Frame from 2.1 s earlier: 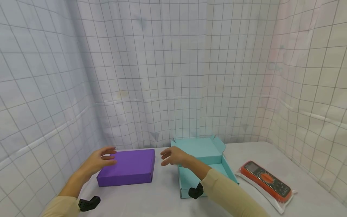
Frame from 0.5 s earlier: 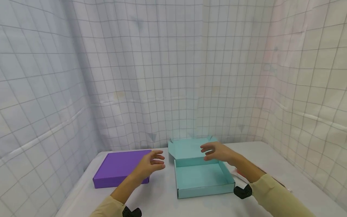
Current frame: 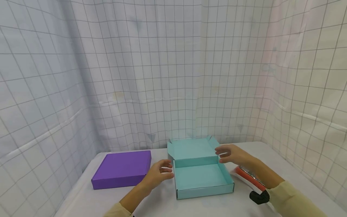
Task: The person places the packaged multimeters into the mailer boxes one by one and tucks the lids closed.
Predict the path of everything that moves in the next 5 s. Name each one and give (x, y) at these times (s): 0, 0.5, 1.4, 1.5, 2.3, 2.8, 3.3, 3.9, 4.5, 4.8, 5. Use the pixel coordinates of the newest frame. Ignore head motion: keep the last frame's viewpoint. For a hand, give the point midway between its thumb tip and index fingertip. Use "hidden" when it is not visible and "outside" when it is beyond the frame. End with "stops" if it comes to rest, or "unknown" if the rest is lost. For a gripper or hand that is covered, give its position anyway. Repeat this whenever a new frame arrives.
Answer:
orange multimeter in plastic bag: (257, 181) (257, 181) (257, 181) (257, 181) (261, 181) (261, 181) (262, 181) (260, 172) (245, 161) (235, 158) (229, 157)
left hand: (167, 167) (170, 174) (171, 177) stops
right hand: (211, 155) (225, 159) (247, 166) (248, 166) (248, 173) (247, 174) (248, 173) (245, 165) (233, 156) (223, 154) (217, 153)

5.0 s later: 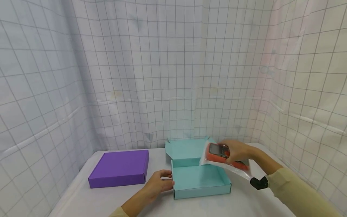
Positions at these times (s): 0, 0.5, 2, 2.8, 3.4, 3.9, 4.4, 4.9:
orange multimeter in plastic bag: (227, 158) (212, 159) (198, 171) (199, 173) stops
left hand: (168, 177) (168, 177) (168, 177) (167, 177) (167, 176) (165, 165) (162, 152) (160, 148)
right hand: (215, 153) (201, 156) (188, 168) (189, 170) (187, 171) (190, 157) (198, 149) (206, 143)

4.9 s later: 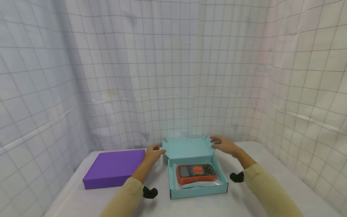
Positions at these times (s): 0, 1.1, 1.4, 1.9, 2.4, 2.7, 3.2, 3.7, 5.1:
left hand: (157, 148) (163, 146) (163, 146) (163, 147) (165, 149) (165, 151) (166, 155) (165, 159) (161, 152)
right hand: (204, 142) (205, 143) (206, 143) (207, 145) (207, 146) (208, 147) (209, 149) (208, 154) (218, 147)

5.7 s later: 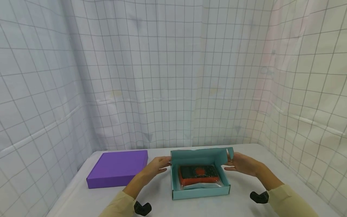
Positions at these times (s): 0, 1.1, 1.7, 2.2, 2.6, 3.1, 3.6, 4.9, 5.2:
left hand: (167, 158) (166, 164) (166, 164) (167, 166) (167, 167) (167, 169) (167, 171) (168, 173) (168, 174)
right hand: (221, 156) (220, 161) (219, 162) (218, 164) (218, 166) (217, 168) (217, 169) (212, 173) (203, 178)

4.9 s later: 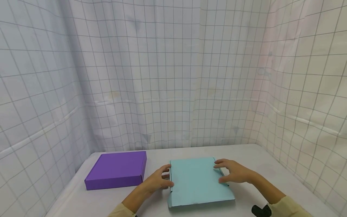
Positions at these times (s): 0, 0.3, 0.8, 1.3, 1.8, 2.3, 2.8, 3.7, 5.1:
left hand: (167, 174) (167, 175) (165, 179) (166, 196) (167, 197) (166, 197) (166, 197) (174, 186) (176, 188)
right hand: (210, 173) (202, 178) (200, 185) (200, 184) (200, 184) (200, 184) (200, 184) (226, 185) (227, 193)

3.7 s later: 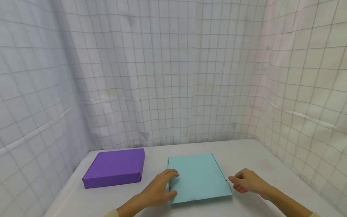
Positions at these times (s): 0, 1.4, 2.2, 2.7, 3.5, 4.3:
left hand: (172, 183) (174, 185) (173, 185) (164, 186) (167, 188) unknown
right hand: (224, 181) (225, 189) (221, 189) (219, 186) (218, 186) unknown

